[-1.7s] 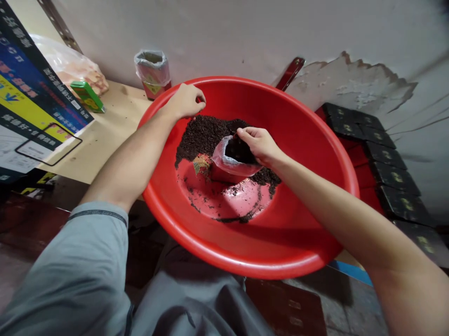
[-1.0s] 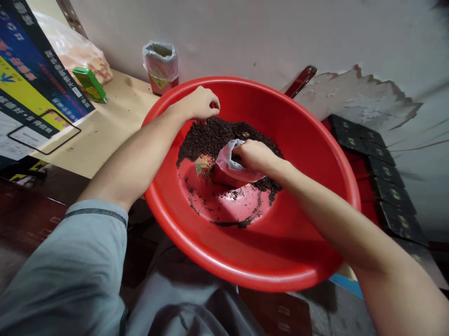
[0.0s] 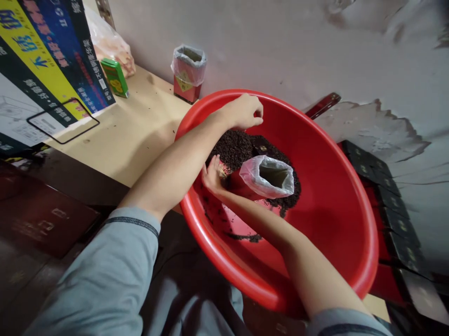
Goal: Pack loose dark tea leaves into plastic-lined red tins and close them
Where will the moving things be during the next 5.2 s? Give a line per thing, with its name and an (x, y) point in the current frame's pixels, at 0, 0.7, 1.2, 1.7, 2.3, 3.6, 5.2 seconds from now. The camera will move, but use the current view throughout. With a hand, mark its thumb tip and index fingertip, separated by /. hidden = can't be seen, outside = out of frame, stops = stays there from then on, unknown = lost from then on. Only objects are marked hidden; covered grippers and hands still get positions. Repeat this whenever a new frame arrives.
loose dark tea leaves: (234, 147) (234, 147) (234, 147) (210, 159) (222, 133) (273, 168) (235, 144)
left hand: (257, 122)/(261, 123) (259, 120)/(262, 122) (262, 122)/(265, 124) (257, 129)/(258, 128) (241, 96)/(238, 94) (244, 112)/(246, 101) (249, 124)/(259, 115)
right hand: (201, 163)/(210, 151) (196, 162)/(211, 146) (195, 157)/(198, 154) (198, 157)/(195, 155) (213, 125)/(208, 128) (263, 164)/(261, 164) (201, 157)/(199, 157)

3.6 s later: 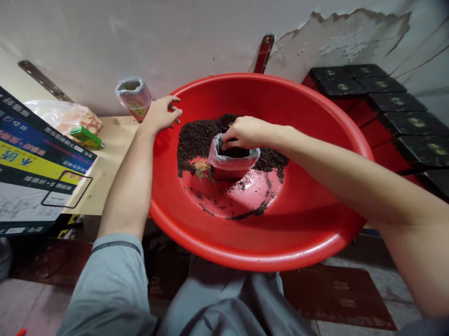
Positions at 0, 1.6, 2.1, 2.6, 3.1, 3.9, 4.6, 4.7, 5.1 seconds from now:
loose dark tea leaves: (233, 146) (194, 141) (186, 143) (179, 144) (224, 118) (200, 136) stops
left hand: (184, 113)/(182, 102) (192, 120)/(198, 107) (187, 121)/(191, 109) (172, 108)/(177, 105) (185, 101)/(190, 103) (221, 151)/(227, 151) (186, 100)/(187, 99) (182, 102)/(186, 100) (181, 105)/(186, 99)
right hand: (224, 146)/(225, 146) (181, 165)/(182, 165) unknown

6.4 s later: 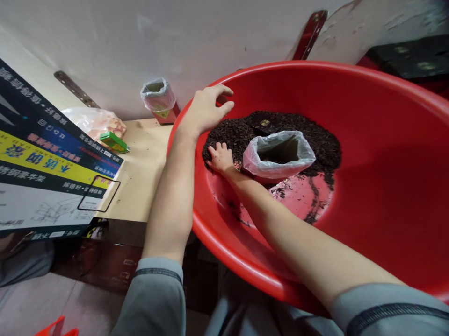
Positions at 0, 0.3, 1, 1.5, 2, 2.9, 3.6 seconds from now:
loose dark tea leaves: (226, 138) (218, 146) (216, 140) (225, 108) (288, 108) (282, 141) (229, 145)
left hand: (229, 106)/(235, 97) (229, 109)/(235, 100) (210, 122)/(220, 111) (194, 121)/(195, 110) (215, 120)/(202, 119) (217, 146)/(215, 136) (219, 144)/(218, 136)
right hand: (207, 160)/(209, 151) (210, 159)/(210, 150) (211, 138)/(217, 135) (219, 100)/(217, 105) (271, 104)/(268, 105) (281, 147)/(265, 146) (270, 149)/(263, 146)

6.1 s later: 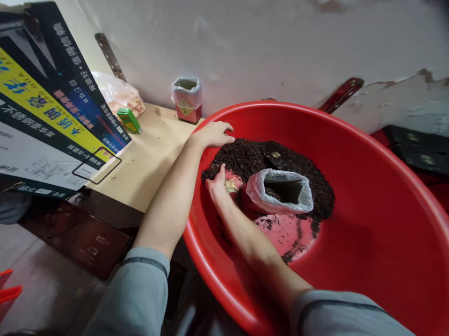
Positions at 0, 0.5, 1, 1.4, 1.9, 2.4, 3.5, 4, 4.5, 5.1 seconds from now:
loose dark tea leaves: hidden (217, 165) (295, 146) (302, 170) (235, 157) (235, 157) (209, 179) (209, 168) (219, 142) (300, 152)
left hand: (230, 140)/(232, 130) (226, 140)/(227, 131) (227, 144)/(226, 132) (227, 147)/(225, 134) (226, 146)/(225, 135) (230, 144)/(232, 131) (231, 139)/(233, 129) (228, 142)/(229, 133) (223, 122)/(227, 122) (230, 122)/(233, 128)

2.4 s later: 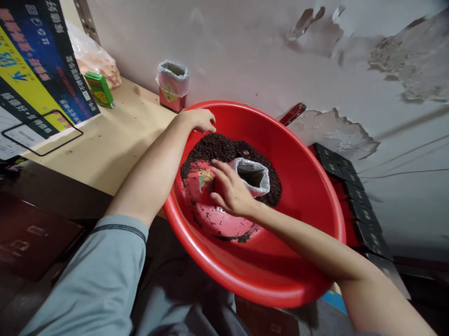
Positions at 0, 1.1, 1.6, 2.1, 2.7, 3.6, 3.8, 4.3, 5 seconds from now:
loose dark tea leaves: (213, 149) (186, 167) (187, 158) (200, 133) (265, 148) (235, 145) stops
left hand: (211, 133)/(214, 124) (213, 128)/(215, 121) (210, 131)/(211, 125) (208, 111)/(211, 113) (215, 113)/(216, 120) (216, 146)/(217, 140) (214, 147)/(216, 129) (215, 152)/(225, 136) (214, 153)/(215, 145)
right hand: (213, 194)/(211, 166) (193, 161)/(187, 159) (198, 149)/(192, 151) (213, 121)/(210, 125) (286, 122)/(273, 144) (267, 166)/(282, 161) (256, 169)/(275, 161) (266, 179)/(267, 166) (271, 182)/(267, 164)

